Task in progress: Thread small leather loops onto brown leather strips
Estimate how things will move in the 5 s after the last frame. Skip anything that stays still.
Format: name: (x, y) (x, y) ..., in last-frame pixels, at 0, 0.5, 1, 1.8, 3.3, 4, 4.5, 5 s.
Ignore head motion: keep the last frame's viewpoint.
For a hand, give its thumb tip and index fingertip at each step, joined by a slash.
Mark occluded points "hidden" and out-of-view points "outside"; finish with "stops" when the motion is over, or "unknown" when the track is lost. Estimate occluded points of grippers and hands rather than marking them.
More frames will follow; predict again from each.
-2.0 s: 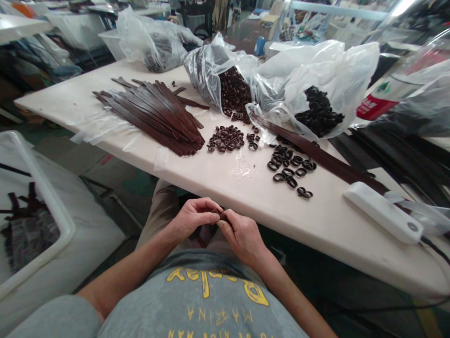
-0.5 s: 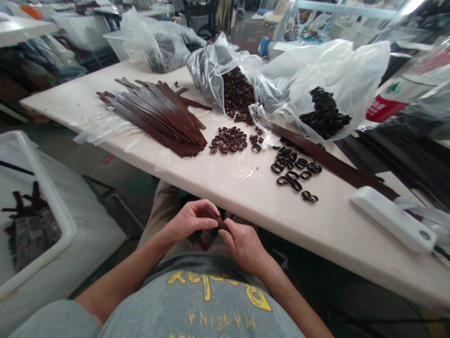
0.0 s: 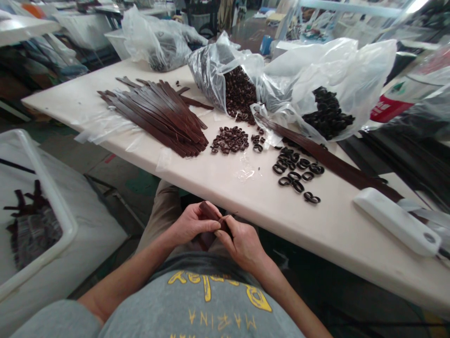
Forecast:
brown leather strip: (219, 221) (217, 222) (215, 218) (215, 215) (212, 225) (213, 221) (210, 218) (228, 202)
right hand: (217, 230)/(219, 229) (218, 232)/(221, 236) (218, 230)/(221, 236) (218, 228)/(219, 232) (214, 237)/(217, 246) (218, 236)/(222, 240) (215, 231)/(218, 237) (223, 213)/(222, 225)

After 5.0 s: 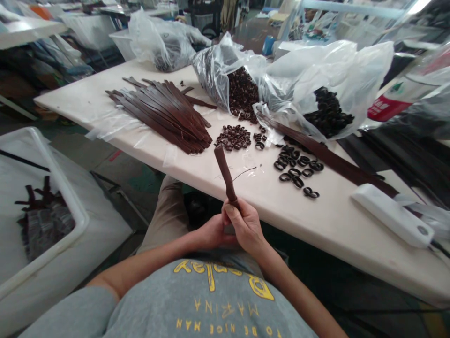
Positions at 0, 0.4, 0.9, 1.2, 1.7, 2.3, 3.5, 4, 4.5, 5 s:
brown leather strip: (232, 195) (250, 198) (268, 214) (240, 225) (223, 220) (222, 226) stops
right hand: (227, 205)/(226, 216) (238, 202)/(234, 204) (262, 212)/(260, 212) (261, 225)/(249, 227) (228, 237)/(224, 235) (229, 229)/(227, 229) (227, 225)/(224, 226) (225, 227)/(221, 226) (222, 228)/(219, 227) (222, 229)/(221, 228)

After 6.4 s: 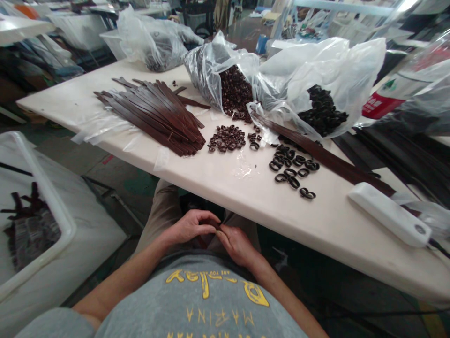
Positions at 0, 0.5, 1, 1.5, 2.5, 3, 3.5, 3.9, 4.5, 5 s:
left hand: (216, 230)/(220, 225) (215, 229)/(217, 228) (217, 230)/(219, 229) (217, 216)/(221, 219) (219, 227)/(225, 223) (217, 238)/(218, 239) (217, 240)/(215, 241) (216, 238)/(216, 239) stops

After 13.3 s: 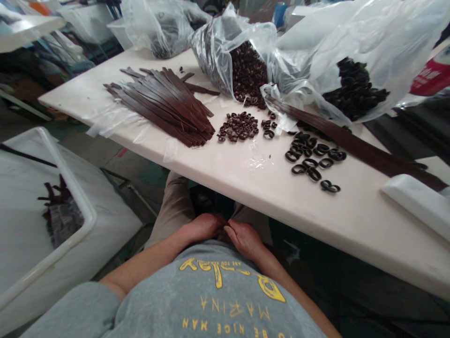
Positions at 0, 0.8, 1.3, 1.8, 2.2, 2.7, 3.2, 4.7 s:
brown leather strip: (224, 224) (237, 215) (243, 214) (252, 212) (262, 210) (269, 205) (263, 204) (235, 209)
small brown leather loop: hidden hidden hidden hidden hidden hidden (230, 132) (229, 202)
left hand: (221, 232)/(224, 231) (223, 211)/(229, 207) unknown
right hand: (225, 227)/(227, 233) (233, 223)/(227, 219) unknown

